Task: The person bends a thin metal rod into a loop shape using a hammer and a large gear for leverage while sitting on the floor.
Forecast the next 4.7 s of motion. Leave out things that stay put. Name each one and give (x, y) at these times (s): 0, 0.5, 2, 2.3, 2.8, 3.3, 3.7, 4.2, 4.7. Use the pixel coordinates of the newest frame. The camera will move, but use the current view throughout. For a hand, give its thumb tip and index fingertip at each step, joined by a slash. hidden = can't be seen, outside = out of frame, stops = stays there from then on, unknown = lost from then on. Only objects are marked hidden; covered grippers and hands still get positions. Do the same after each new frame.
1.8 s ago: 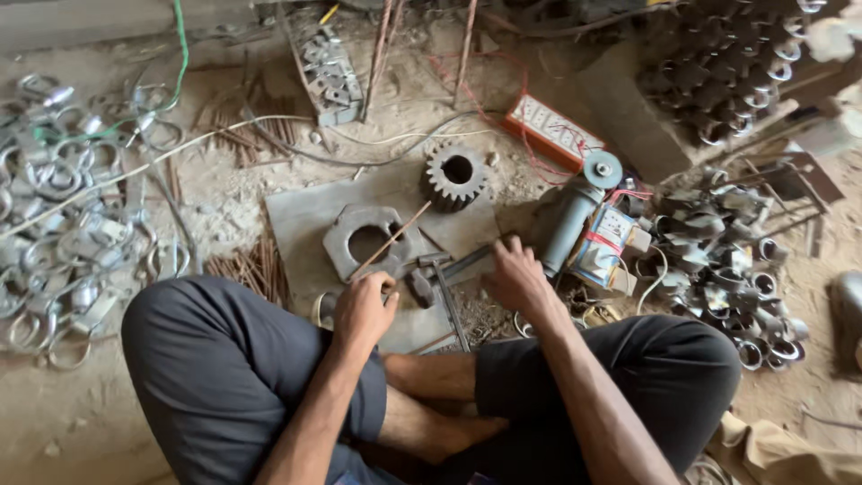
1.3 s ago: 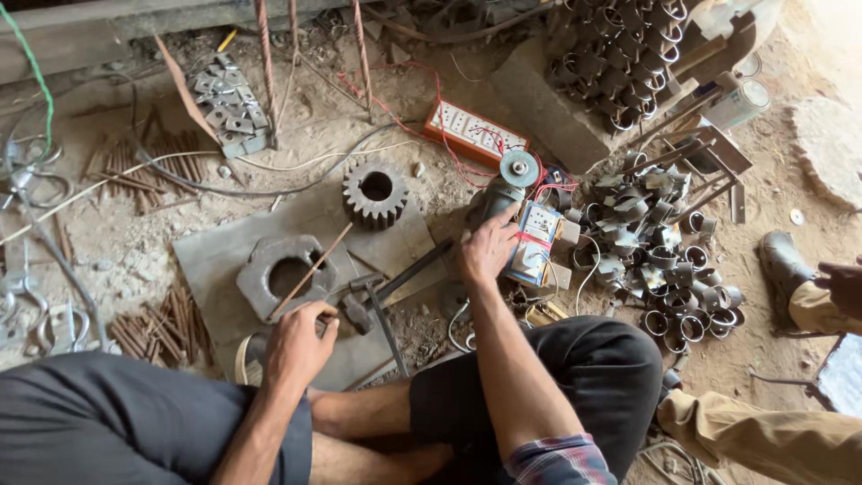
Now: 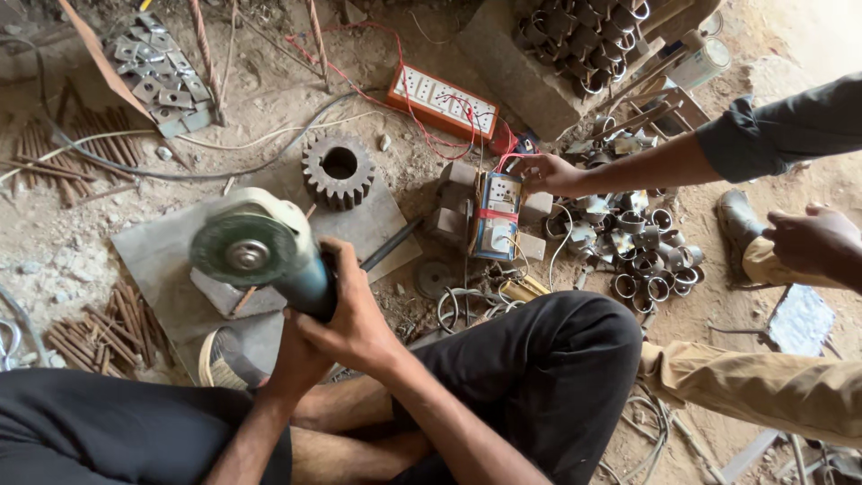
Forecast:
angle grinder: (280, 259) (283, 274) (272, 278) (259, 270) (251, 276) (246, 273) (238, 269) stops
short thin metal rod: hidden hidden (462, 230) (464, 229) (462, 234) (469, 239) (480, 242) (465, 244) (442, 238)
left hand: (350, 325)/(336, 283) (353, 334)/(344, 293) (356, 323)/(346, 306) (348, 317)/(338, 299) (347, 320)/(334, 299) stops
right hand: (297, 317)/(317, 238) (289, 324)/(321, 243) (484, 243)/(491, 210) (467, 256)/(477, 252) (464, 264)/(469, 276) (473, 276)/(486, 283) (491, 271)/(498, 273) (476, 277)/(482, 280) (444, 258)/(449, 245)

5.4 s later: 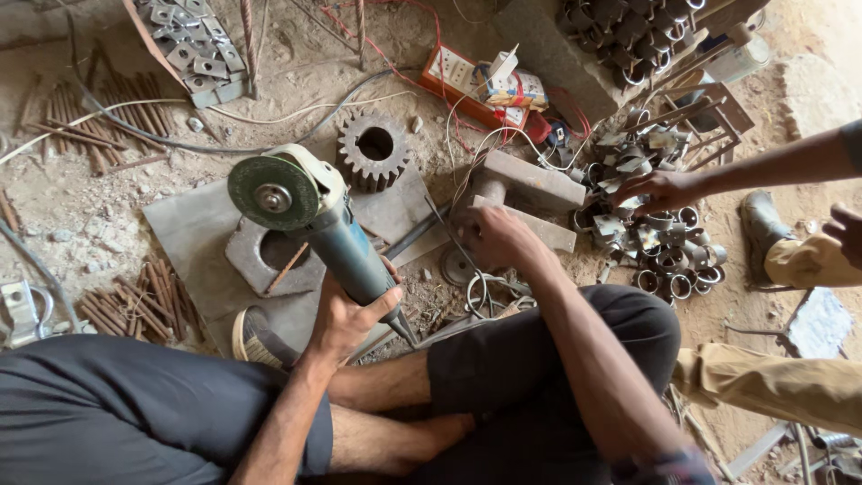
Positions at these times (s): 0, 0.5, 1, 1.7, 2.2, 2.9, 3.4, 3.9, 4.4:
angle grinder: (329, 229) (337, 230) (349, 230) (361, 228) (359, 231) (347, 233) stops
left hand: (400, 295)/(390, 273) (401, 299)/(386, 260) (403, 301)/(380, 258) (410, 309)/(370, 242) (406, 309)/(369, 243) (398, 311)/(378, 257) (398, 310)/(381, 259) (402, 307)/(381, 257) (400, 306)/(392, 277)
right hand: (464, 229)/(452, 224) (396, 250)/(384, 234) (391, 260)/(380, 244) (374, 278)/(371, 244) (359, 292)/(364, 247) (359, 295)/(379, 234) (357, 295)/(374, 234) (358, 292)/(375, 232) (389, 260)/(381, 231)

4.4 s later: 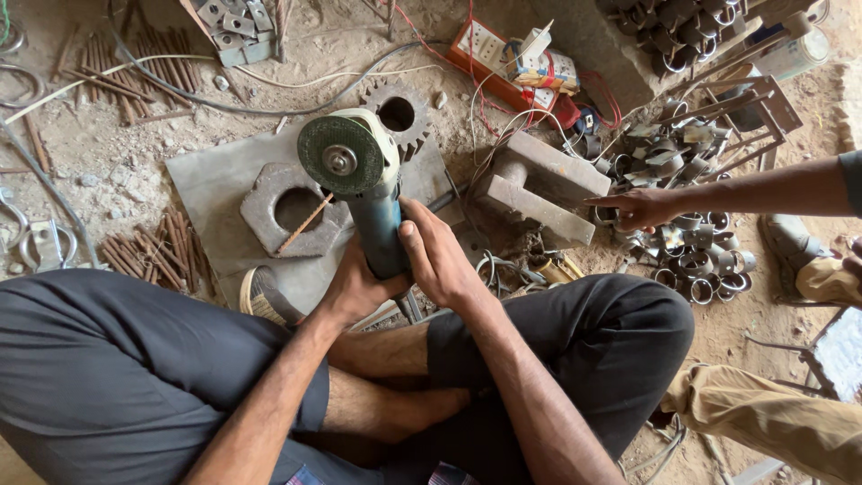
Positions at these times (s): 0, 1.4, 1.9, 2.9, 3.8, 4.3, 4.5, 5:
right hand: (406, 225)/(400, 197) (398, 213)/(391, 193) (453, 188)/(470, 150) (496, 205)/(517, 202) (482, 204)/(506, 194) (463, 201)/(486, 186) (460, 203)/(484, 187) (444, 208)/(445, 198)

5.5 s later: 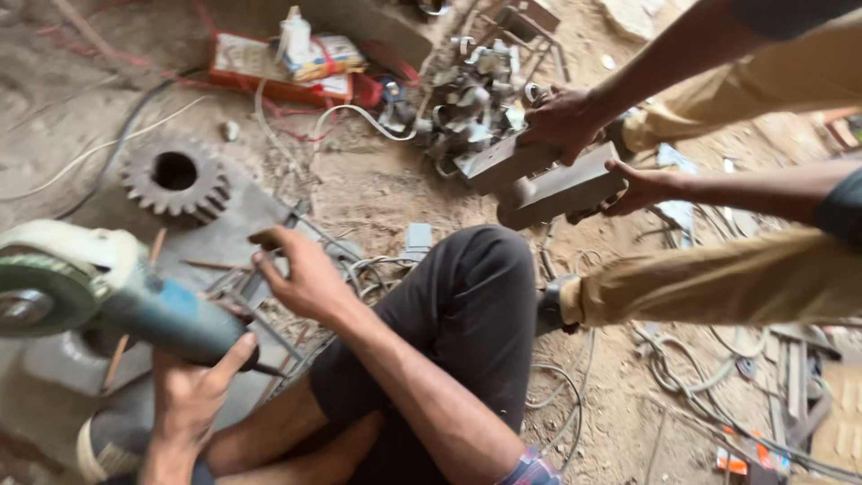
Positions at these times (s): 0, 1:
angle grinder: (121, 299) (159, 316)
left hand: (253, 340)/(231, 318) (263, 367)/(241, 339)
right hand: (254, 256)/(254, 240) (208, 315)/(204, 287)

